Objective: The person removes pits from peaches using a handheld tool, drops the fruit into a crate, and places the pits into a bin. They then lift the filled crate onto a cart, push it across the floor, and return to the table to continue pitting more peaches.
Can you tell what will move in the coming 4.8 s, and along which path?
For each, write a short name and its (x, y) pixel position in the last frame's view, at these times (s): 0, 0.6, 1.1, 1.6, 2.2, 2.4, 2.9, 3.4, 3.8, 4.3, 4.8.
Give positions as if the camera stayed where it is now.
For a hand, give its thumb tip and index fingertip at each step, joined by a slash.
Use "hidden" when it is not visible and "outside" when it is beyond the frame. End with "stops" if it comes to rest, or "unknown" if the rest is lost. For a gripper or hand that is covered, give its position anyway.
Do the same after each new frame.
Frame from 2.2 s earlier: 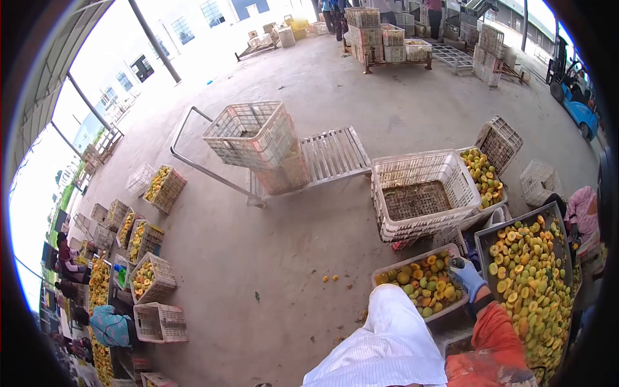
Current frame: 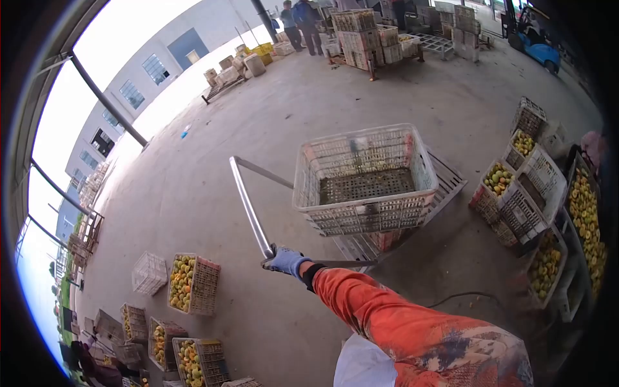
metal platform cart: (372, 227) (348, 227) (368, 229) (370, 255) (393, 282) (412, 280) (455, 282) (472, 272) (465, 252) stops
stack of empty white crates: (366, 189) (360, 175) (388, 162) (399, 155) (444, 191) (463, 196) (487, 200) (478, 192) (472, 183) stops
left hand: (264, 383)/(261, 379) (243, 230)/(242, 197) (267, 232)/(269, 228) (331, 270)/(335, 261) (260, 326)/(294, 307) (364, 381)/(404, 350) (537, 364)/(557, 329) (552, 324)/(553, 296) (589, 265)/(582, 250) unknown
right hand: (267, 266)/(270, 255) (273, 272)/(282, 267) (337, 302)/(339, 295) (470, 338)/(511, 310) (554, 305)/(542, 313) (576, 301)/(572, 315) (594, 263)/(591, 266) (582, 301)/(577, 299) unknown

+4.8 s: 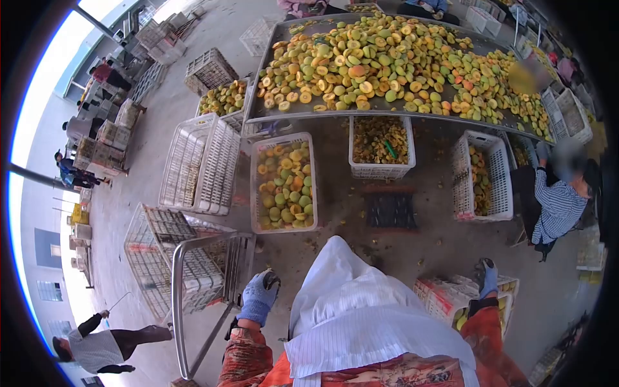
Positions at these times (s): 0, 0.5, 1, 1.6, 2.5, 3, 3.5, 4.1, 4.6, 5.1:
green-handled pitting tool: (390, 149) (390, 149) (390, 149) (388, 142) (384, 131) (430, 126) (419, 118) (408, 112) (395, 118) (396, 124)
yellow peach half: hidden (363, 105) (363, 105) (363, 105) (363, 105) (363, 105) (363, 105) (371, 98) (383, 117) (388, 124)
left hand: (279, 283)/(274, 271) (313, 177)/(311, 172) (315, 121)/(315, 120) (381, 157)/(377, 155) (387, 164)/(386, 163) (345, 152)/(338, 142) (334, 142)/(332, 140) (374, 106)/(366, 99) (382, 111)/(384, 109) (386, 114)/(388, 117)
right hand: (484, 262)/(482, 261) (446, 209)/(446, 205) (398, 123)/(399, 125) (390, 152)/(393, 155) (389, 139)/(391, 135) (427, 136)/(427, 130) (417, 126)/(418, 120) (409, 122)/(406, 118) (398, 129)/(397, 119) (397, 132)/(396, 129)

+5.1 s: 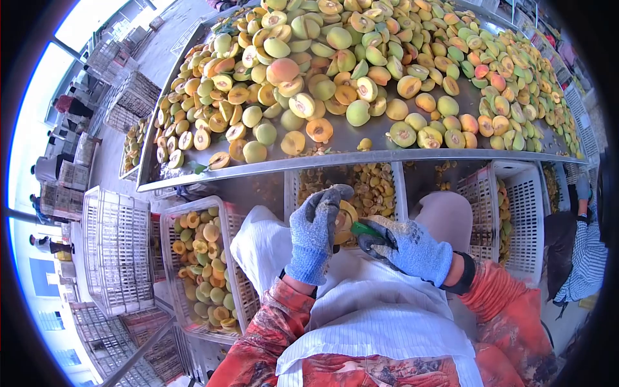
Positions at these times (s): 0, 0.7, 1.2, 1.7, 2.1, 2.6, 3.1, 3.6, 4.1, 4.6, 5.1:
green-handled pitting tool: (362, 229) (358, 209) (359, 209) (355, 222) (358, 222) (356, 220) (362, 218) (367, 225) (372, 213) (344, 205) (354, 210)
yellow peach half: (341, 221) (337, 193) (338, 194) (335, 202) (337, 201) (338, 201) (348, 194) (351, 195) (315, 203) (330, 196) (308, 197)
left hand: (333, 195)/(344, 193) (331, 171)/(334, 161) (330, 171)/(333, 163) (330, 182)/(329, 173) (329, 178)/(336, 174) (341, 189)/(335, 172) (339, 173)/(348, 171) (353, 174)/(351, 172) (323, 193)/(324, 181) (316, 176)/(333, 171) (289, 182)/(297, 175)
right hand: (366, 244)/(366, 227) (362, 225)/(359, 192) (363, 233)/(360, 208) (363, 244)/(357, 225) (365, 244)/(357, 223) (368, 252)/(353, 235) (362, 248)/(359, 232) (366, 251)/(357, 240) (371, 225)/(373, 214) (361, 218)/(353, 193) (349, 227)/(346, 201)

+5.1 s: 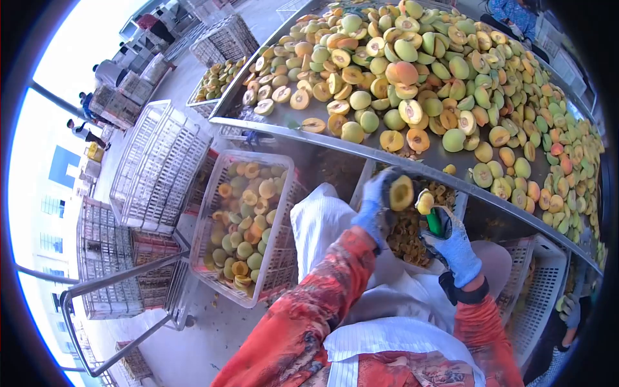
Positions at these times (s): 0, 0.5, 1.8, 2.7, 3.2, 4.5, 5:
green-handled pitting tool: (433, 221) (429, 221) (422, 232) (448, 235) (435, 231) (429, 209) (426, 230)
yellow peach half: (392, 141) (392, 141) (411, 209) (377, 182) hidden hidden hidden
yellow-green peach half: (352, 133) (352, 133) (352, 133) (352, 133) (354, 132) (401, 197) (408, 202)
left hand: (392, 172)/(398, 169) (341, 148)/(335, 137) (413, 200)/(417, 191) (370, 161)/(380, 160) (359, 137)/(353, 111) (414, 182)/(415, 174) (405, 188)/(413, 182)
right hand: (423, 234)/(429, 210) (429, 234)/(438, 219) (425, 247)/(429, 230) (454, 232)/(433, 244) (429, 242)/(438, 221) (425, 228)/(435, 201) (418, 242)/(418, 224)

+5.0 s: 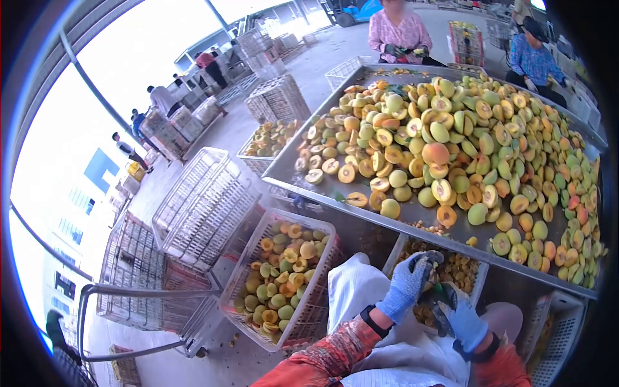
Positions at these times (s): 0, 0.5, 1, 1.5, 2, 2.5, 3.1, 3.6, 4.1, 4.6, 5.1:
green-handled pitting tool: (442, 293) (442, 306) (438, 291) (437, 297) (439, 294) (459, 284) (453, 287) (438, 268) (433, 287) (437, 288) (444, 277)
yellow-green peach half: (390, 208) (390, 208) (390, 208) (390, 208) (390, 208) (390, 208) (392, 199) (416, 254) (423, 270) (425, 271) (422, 262)
left hand: (428, 260)/(435, 255) (429, 259)/(428, 244) (436, 255)/(435, 254) (438, 259)/(436, 251) (437, 248)/(439, 249) (331, 234)/(331, 229) (404, 208)/(396, 190) (424, 239)/(432, 235) (433, 257)/(435, 251) (440, 272)/(445, 255) (430, 242)/(439, 238)
right hand: (434, 303)/(436, 289) (439, 296)/(432, 288) (427, 308)/(436, 285) (424, 316)/(429, 293) (435, 312)/(430, 290) (453, 295)/(463, 276) (451, 298)/(456, 279) (435, 284)/(448, 260) (425, 304)/(441, 277) (431, 302)/(439, 284) (441, 292)/(455, 265)

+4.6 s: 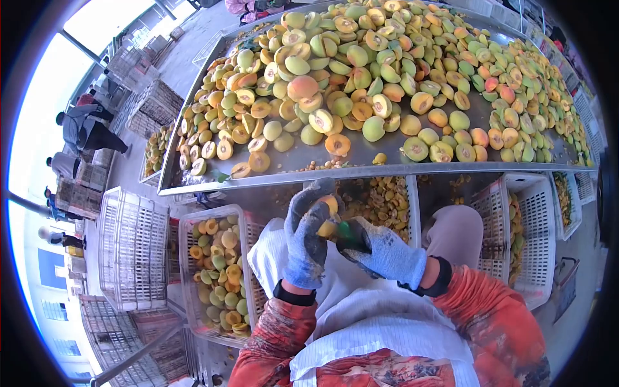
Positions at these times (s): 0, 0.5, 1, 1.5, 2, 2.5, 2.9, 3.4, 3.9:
green-handled pitting tool: (344, 230) (348, 215) (339, 234) (343, 221) (348, 222) (349, 219) (352, 237) (344, 239) (340, 242)
yellow-green peach half: (327, 216) (325, 205) (320, 214) (320, 207) (326, 209) (326, 201) (332, 210) (337, 205) (336, 213)
left hand: (331, 215)/(328, 193) (309, 185)/(321, 175) (324, 213)/(313, 186) (301, 189)/(314, 174) (318, 196)/(321, 174) (327, 189)/(317, 178) (336, 206)/(319, 187) (338, 202)/(334, 188) (331, 200)/(335, 191)
right hand: (344, 250)/(346, 225) (353, 232)/(354, 197) (336, 255)/(342, 226) (342, 239)/(349, 210) (342, 246)/(344, 224) (350, 231)/(349, 201) (344, 260)/(341, 232) (341, 265)/(335, 243) (336, 260)/(330, 247)

